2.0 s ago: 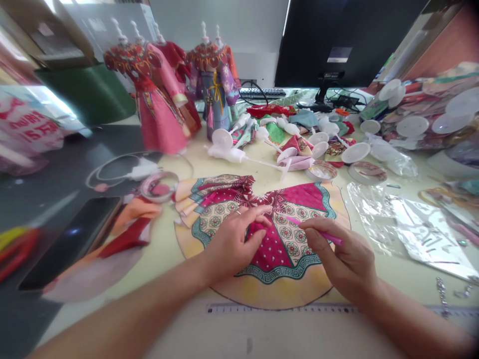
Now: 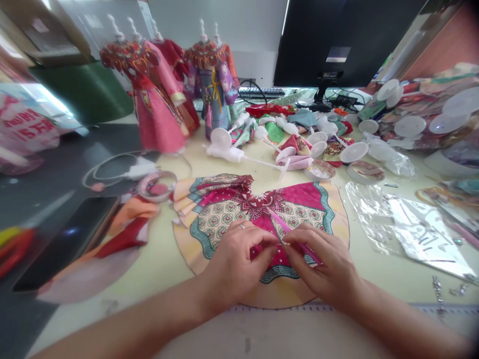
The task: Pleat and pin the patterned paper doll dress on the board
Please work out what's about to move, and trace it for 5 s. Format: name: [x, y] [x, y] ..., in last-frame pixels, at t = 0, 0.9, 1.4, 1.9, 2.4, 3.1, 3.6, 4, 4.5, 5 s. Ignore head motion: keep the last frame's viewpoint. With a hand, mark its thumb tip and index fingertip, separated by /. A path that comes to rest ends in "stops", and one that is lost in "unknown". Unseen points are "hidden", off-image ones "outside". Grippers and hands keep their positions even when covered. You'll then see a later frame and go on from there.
pink pen-shaped craft tool: [293, 235] [292, 243] [290, 244] [292, 254] [292, 240] [282, 237] [293, 238] [304, 253] [299, 254] [298, 254]
small thin strip of tape: hidden hidden hidden hidden [266, 232] [262, 228] [256, 221] [250, 217] stops
left hand: [277, 245]/[281, 249] [278, 248]/[283, 248] [277, 249]/[281, 257] [258, 233]/[263, 239] [279, 239]/[273, 230] [274, 236]/[265, 227] [268, 227]/[260, 219] [262, 221]/[253, 213] stops
right hand: [289, 246]/[285, 245] [288, 249]/[284, 253] [289, 252]/[284, 257] [289, 261]/[290, 270] [290, 249]/[276, 239] [292, 253]/[274, 242] [295, 249]/[280, 233] [307, 263]/[292, 253] [303, 267]/[289, 258] [300, 263]/[288, 257]

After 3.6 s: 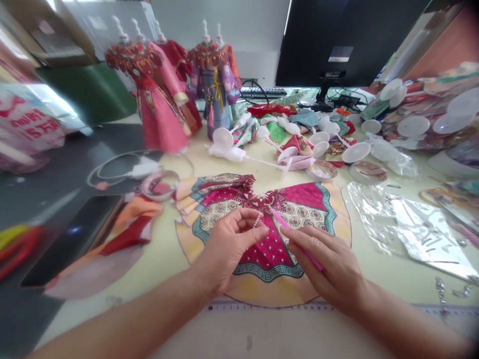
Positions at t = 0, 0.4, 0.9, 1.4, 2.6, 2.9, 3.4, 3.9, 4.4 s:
pink pen-shaped craft tool: [295, 237] [306, 252] [301, 253] [300, 254] [286, 248] [286, 247] [285, 247] [286, 253] [300, 234]
left hand: [270, 226]/[262, 218] [264, 220]/[255, 212] [265, 221]/[258, 215] [265, 222]/[257, 215] [258, 226]/[264, 210] [259, 229]/[268, 212] [261, 234]/[275, 215] [262, 232]/[275, 213] [276, 236]/[285, 229]
right hand: [297, 248]/[281, 233] [309, 262]/[294, 252] [305, 266]/[291, 257] [302, 262]/[290, 256] [288, 254]/[280, 252] [288, 255]/[280, 253] [288, 255]/[280, 254] [288, 260]/[279, 258] [299, 246]/[285, 233]

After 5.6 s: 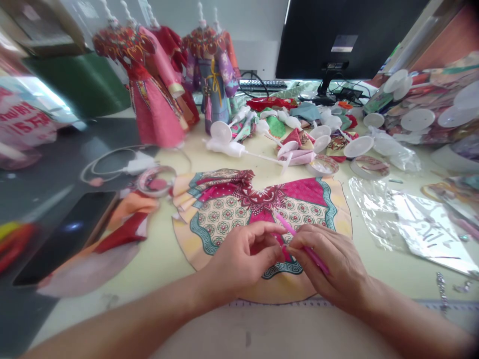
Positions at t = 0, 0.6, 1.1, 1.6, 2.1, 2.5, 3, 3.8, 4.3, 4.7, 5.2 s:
pink pen-shaped craft tool: [302, 243] [299, 247] [299, 244] [296, 239] [295, 242] [293, 245] [292, 246] [291, 244] [290, 249] stops
left hand: [285, 249]/[291, 231] [282, 250]/[289, 254] [285, 248]/[289, 254] [284, 250]/[286, 258] [282, 250]/[286, 258] [279, 257]/[281, 266] [279, 258]/[277, 269] [280, 253]/[280, 262] [274, 257]/[271, 269] [275, 259]/[272, 271] [278, 264]/[272, 282]
right hand: [296, 246]/[294, 253] [294, 255]/[294, 260] [293, 252]/[293, 255] [293, 252]/[287, 246] [294, 253]/[284, 250] [293, 256]/[284, 257] [292, 255]/[286, 258] [291, 253]/[285, 257] [288, 256]/[282, 258] [290, 257]/[285, 260] [290, 254]/[286, 259]

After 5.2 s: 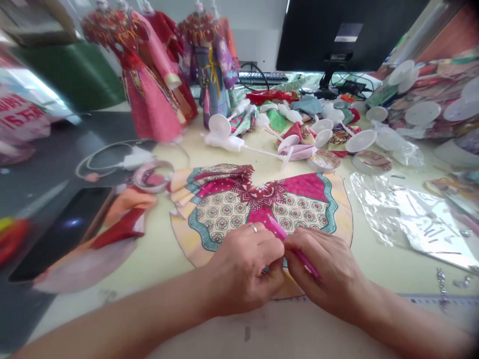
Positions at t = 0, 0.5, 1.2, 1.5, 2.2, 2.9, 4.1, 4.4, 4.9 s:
pink pen-shaped craft tool: [293, 244] [293, 231] [292, 232] [292, 232] [303, 234] [322, 252] stops
small thin strip of tape: hidden [265, 218] [268, 223] [271, 222] [282, 232] hidden hidden hidden hidden
left hand: [277, 260]/[272, 278] [275, 225]/[274, 220] [285, 235]/[273, 222] [285, 240]/[275, 222] [281, 246]/[284, 219] [271, 224]/[261, 202] stops
right hand: [290, 249]/[285, 254] [291, 238]/[283, 238] [289, 242]/[279, 236] [289, 244]/[280, 238] [287, 240]/[290, 241] [330, 262]/[311, 252] [326, 255]/[313, 253] [325, 258]/[311, 253] [325, 258]/[310, 255]

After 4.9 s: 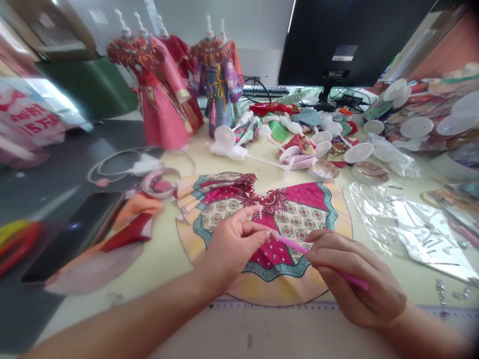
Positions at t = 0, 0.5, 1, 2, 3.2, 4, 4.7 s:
pink pen-shaped craft tool: [319, 258] [319, 258] [318, 253] [285, 241] [304, 219] [299, 209] [309, 197]
patterned magenta doll skirt: [264, 237] [264, 237] [264, 237] [264, 237] [266, 230] [266, 224] [269, 236]
left hand: [272, 230]/[262, 207] [272, 230]/[261, 205] [269, 231]/[261, 205] [249, 221]/[264, 198] [244, 210]/[252, 193] [233, 201]/[242, 183] [215, 193]/[221, 173]
right hand: [325, 265]/[311, 261] [325, 264]/[310, 261] [325, 261]/[310, 258] [289, 243]/[280, 241] [304, 230]/[289, 217] [310, 228]/[291, 216] [319, 219]/[300, 205]

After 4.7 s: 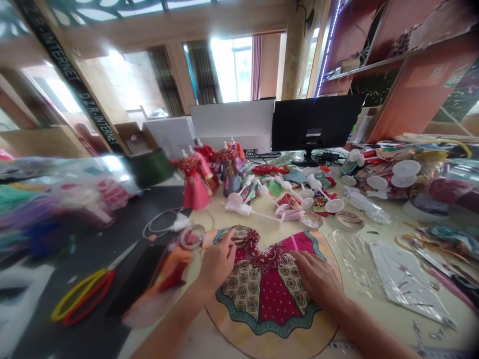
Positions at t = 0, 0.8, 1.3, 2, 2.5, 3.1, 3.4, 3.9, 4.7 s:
pink pen-shaped craft tool: [296, 246] [296, 245] [299, 244] [301, 256] [305, 271] [292, 284] stops
left hand: [231, 245]/[235, 230] [227, 255]/[230, 233] [216, 247]/[215, 231] [228, 253]/[226, 243] [253, 258]/[250, 244] [252, 259]/[250, 245] [253, 261]/[251, 246] [254, 261]/[253, 247] [257, 263]/[256, 247]
right hand: [305, 264]/[290, 253] [305, 264]/[291, 255] [302, 259]/[294, 250] [300, 265]/[292, 251] [310, 279]/[302, 270] [300, 292]/[288, 285] [301, 293]/[288, 287] [301, 292]/[288, 285] [297, 288]/[288, 285]

